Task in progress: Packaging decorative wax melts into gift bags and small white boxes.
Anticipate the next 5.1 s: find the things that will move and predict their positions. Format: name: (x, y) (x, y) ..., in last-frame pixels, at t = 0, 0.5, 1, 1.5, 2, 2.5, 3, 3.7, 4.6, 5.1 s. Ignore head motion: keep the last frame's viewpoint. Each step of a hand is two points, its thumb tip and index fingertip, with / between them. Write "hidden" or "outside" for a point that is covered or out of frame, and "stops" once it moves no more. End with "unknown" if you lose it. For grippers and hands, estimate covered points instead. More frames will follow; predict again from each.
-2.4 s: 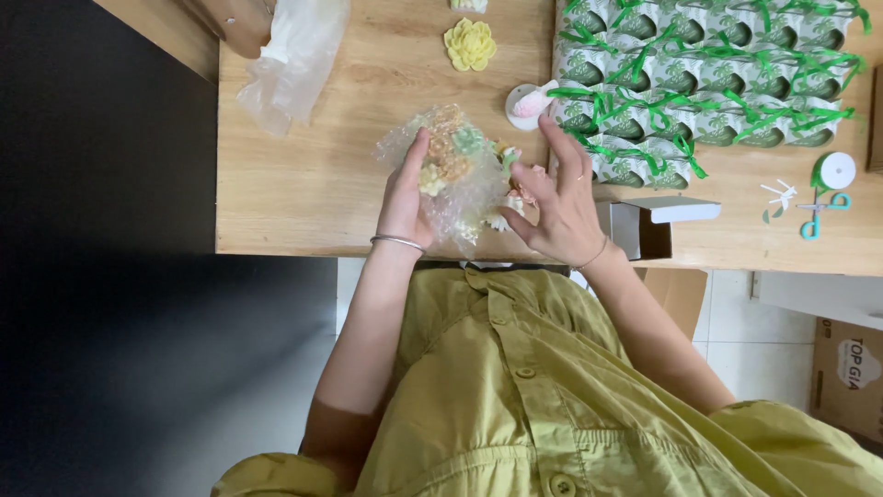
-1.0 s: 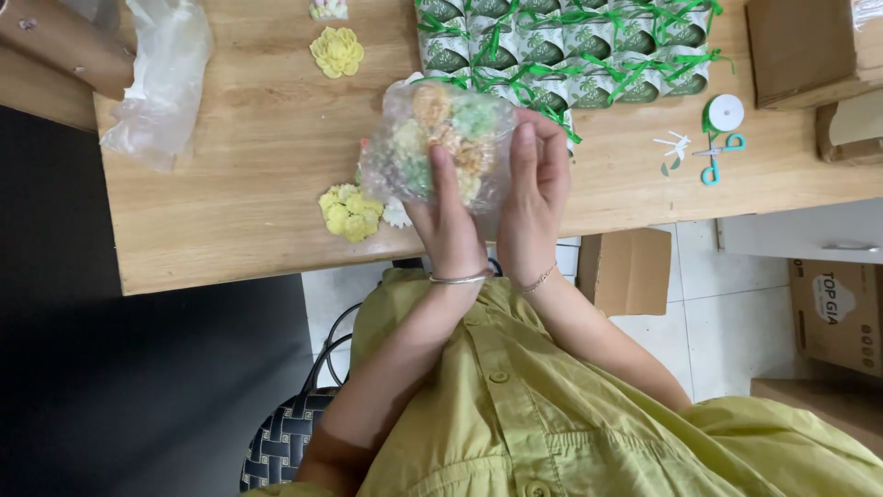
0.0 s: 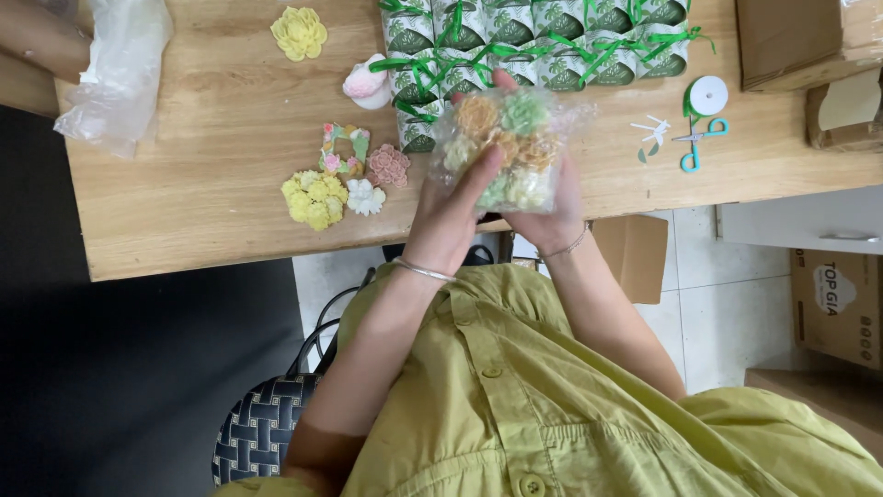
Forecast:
bubble-wrapped flower wax melt: (499, 150) (505, 100) (613, 191) (495, 231) (500, 183) (490, 185) (491, 189) (500, 183) (497, 171) (497, 171)
small white cardboard box: (486, 199) (486, 199) (486, 199) (484, 189) (488, 181) (485, 176) (489, 181) (491, 176) (487, 171) (483, 170)
left hand: (493, 156)/(478, 109) (510, 120)/(499, 92) (474, 207)/(458, 193) (464, 218)/(469, 183) (453, 213)/(458, 166) (456, 208)/(455, 164) (490, 231)/(473, 165) (492, 225)/(474, 159) (490, 207)/(507, 173) (492, 197)/(501, 182)
right hand: (547, 111)/(503, 78) (611, 95)/(596, 47) (653, 168)/(605, 155) (514, 194)/(485, 201) (503, 174)/(533, 156) (494, 172)/(520, 176) (513, 195)/(532, 173) (517, 197)/(531, 180) (521, 187)/(519, 169) (522, 188)/(512, 175)

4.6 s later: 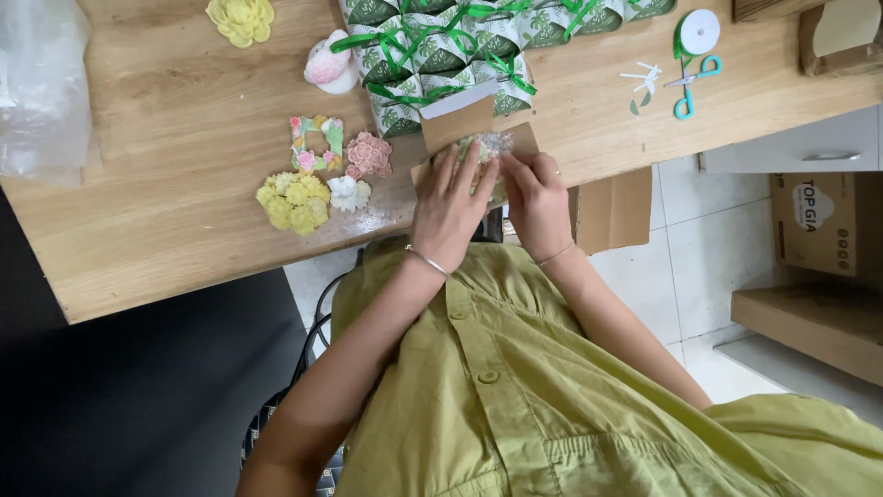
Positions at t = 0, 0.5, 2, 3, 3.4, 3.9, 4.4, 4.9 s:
bubble-wrapped flower wax melt: (481, 159) (481, 155) (497, 179) hidden hidden hidden (456, 198) hidden
small white cardboard box: (470, 157) (466, 154) (474, 162) (471, 163) (469, 159) (476, 165) (466, 183) (466, 192)
left hand: (478, 196)/(493, 158) (478, 183)/(487, 166) (479, 199)/(486, 168) (468, 180)/(471, 154) (474, 183)/(472, 176) (482, 169)/(483, 158) (447, 218)/(437, 200) (461, 246)/(457, 224)
right hand: (509, 173)/(506, 154) (510, 170)/(498, 157) (499, 197)/(500, 169) (483, 207)/(485, 155) (487, 202)/(490, 164) (510, 175)/(526, 123) (492, 199)/(492, 183) (503, 172)/(503, 129)

